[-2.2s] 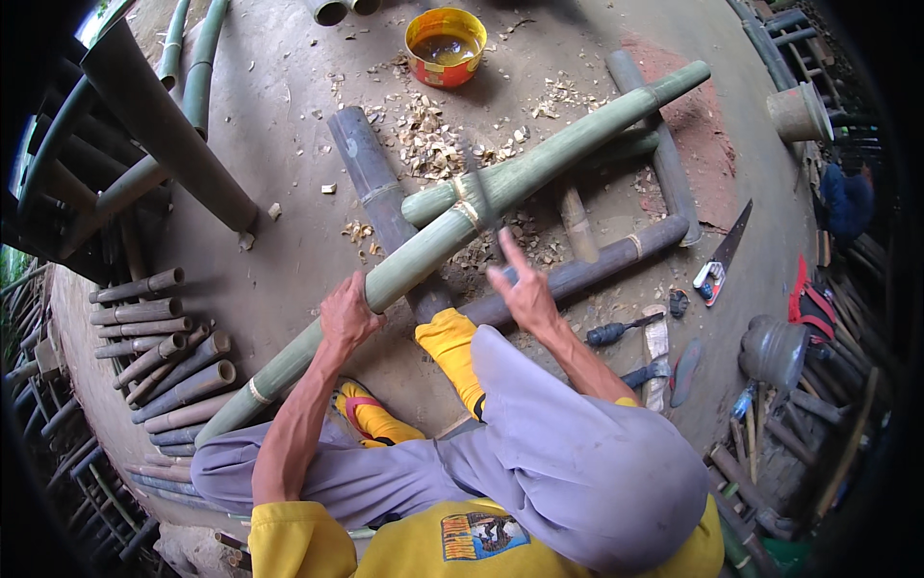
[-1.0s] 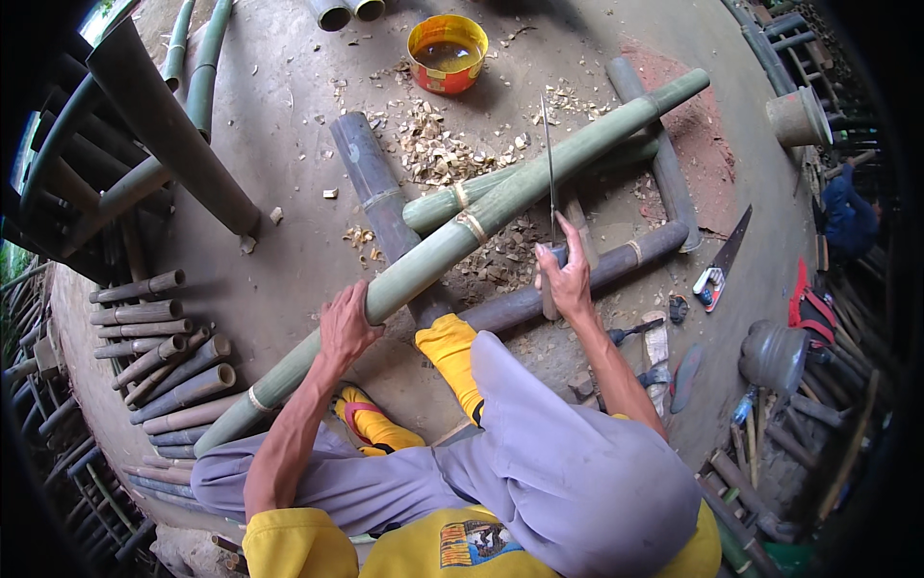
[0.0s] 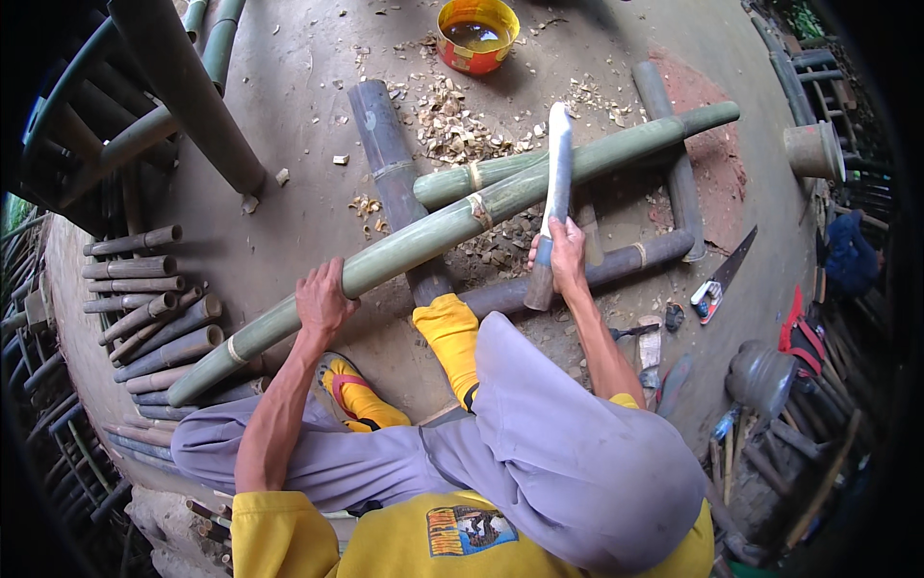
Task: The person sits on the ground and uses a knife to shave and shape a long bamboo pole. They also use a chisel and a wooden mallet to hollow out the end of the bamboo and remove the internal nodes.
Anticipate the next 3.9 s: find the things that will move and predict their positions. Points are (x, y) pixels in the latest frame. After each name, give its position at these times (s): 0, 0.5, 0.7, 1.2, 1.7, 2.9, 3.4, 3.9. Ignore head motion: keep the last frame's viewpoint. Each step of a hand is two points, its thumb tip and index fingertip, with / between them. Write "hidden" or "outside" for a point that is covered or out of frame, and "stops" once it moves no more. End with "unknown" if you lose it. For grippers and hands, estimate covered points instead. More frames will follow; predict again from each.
long knife with wooden handle: (556, 205) (504, 233) (554, 226) (577, 212) (533, 222) (473, 246) (449, 266) (489, 215)
right hand: (553, 214)/(543, 226) (511, 256)/(509, 261) (546, 239)/(542, 245) (574, 226)/(572, 235) (523, 234)/(520, 240) (495, 299)/(493, 249) (488, 314)/(477, 269) (486, 274)/(504, 225)

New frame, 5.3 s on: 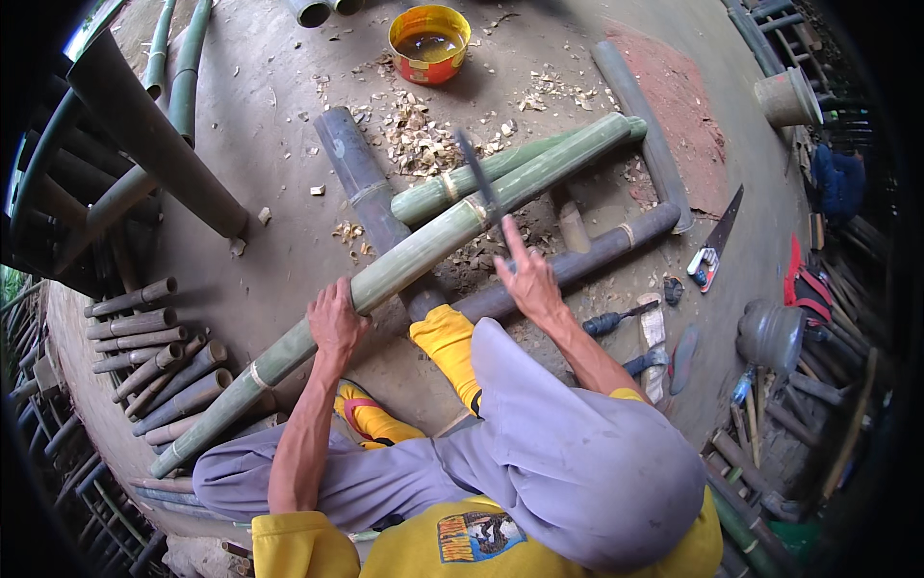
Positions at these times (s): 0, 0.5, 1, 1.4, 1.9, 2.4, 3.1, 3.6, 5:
long knife with wooden handle: (495, 211) (451, 246) (432, 271) (455, 239) (521, 197) (485, 213) (497, 193) (517, 196) (544, 175)
right hand: (497, 260)/(509, 214) (480, 291)/(476, 247) (461, 325)/(452, 279) (475, 290)/(476, 240) (499, 245)/(519, 201) (495, 262)/(507, 215) (495, 258)/(512, 211) (506, 254)/(522, 210) (512, 234)/(531, 193)

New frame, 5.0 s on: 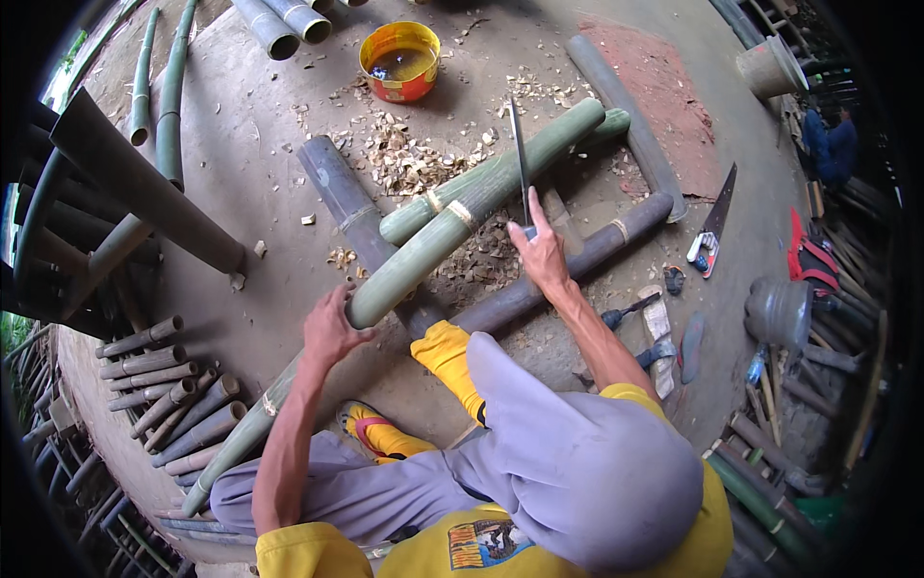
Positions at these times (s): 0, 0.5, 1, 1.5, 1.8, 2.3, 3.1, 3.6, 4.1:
long green bamboo pole: (401, 273) (401, 269) (399, 274) (407, 273) (404, 271) (411, 271) (339, 261) (428, 305) (460, 273)
long knife with wooden handle: (524, 185) (463, 231) (440, 271) (478, 223) (480, 224) (632, 182) (603, 174) (582, 196) (582, 196)
left hand: (367, 331)/(354, 296) (366, 332)/(352, 303) (373, 325)/(354, 299) (374, 335)/(359, 305) (373, 334)/(366, 303) (377, 334)/(367, 296) (318, 327)/(299, 283) (414, 354)/(384, 280) (328, 436)/(310, 398)
right hand: (504, 244)/(520, 200) (487, 273)/(494, 226) (483, 291)/(485, 241) (483, 288)/(485, 240) (499, 277)/(507, 231) (615, 206)/(641, 178) (593, 203)/(621, 171) (496, 272)/(472, 244) (613, 154)/(578, 134)

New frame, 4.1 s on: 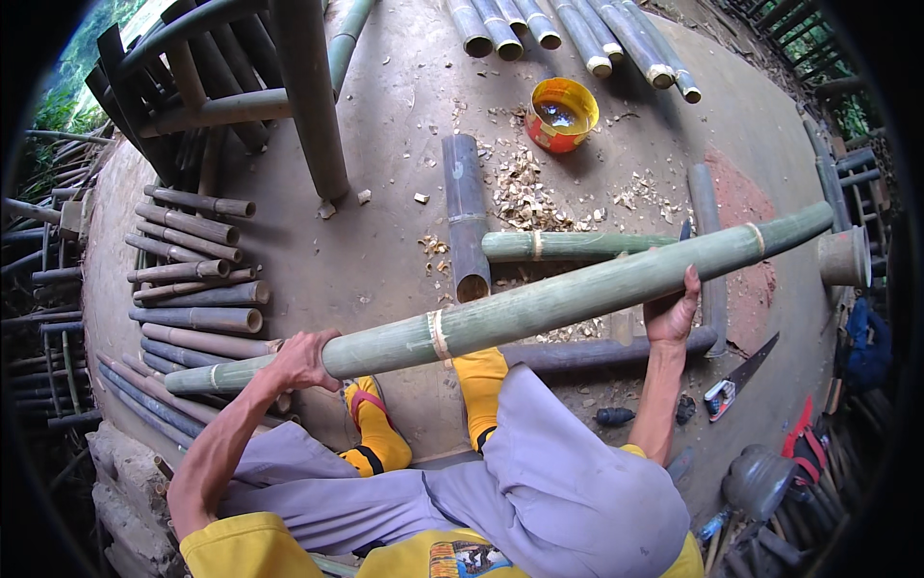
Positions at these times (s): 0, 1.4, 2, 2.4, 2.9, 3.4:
long green bamboo pole: (541, 305) (744, 233) (643, 286) (630, 200) (521, 118) (447, 130)
left hand: (335, 385)/(337, 345) (691, 160)/(763, 154) (526, 139)/(539, 92) (619, 477)/(638, 445) (602, 202)/(609, 213) (470, 152)/(461, 163)
right hand: (696, 269)/(675, 244) (754, 529)/(763, 493) (718, 515)/(739, 467) (591, 301)/(634, 243) (585, 260)/(558, 243) (485, 308)/(507, 264)

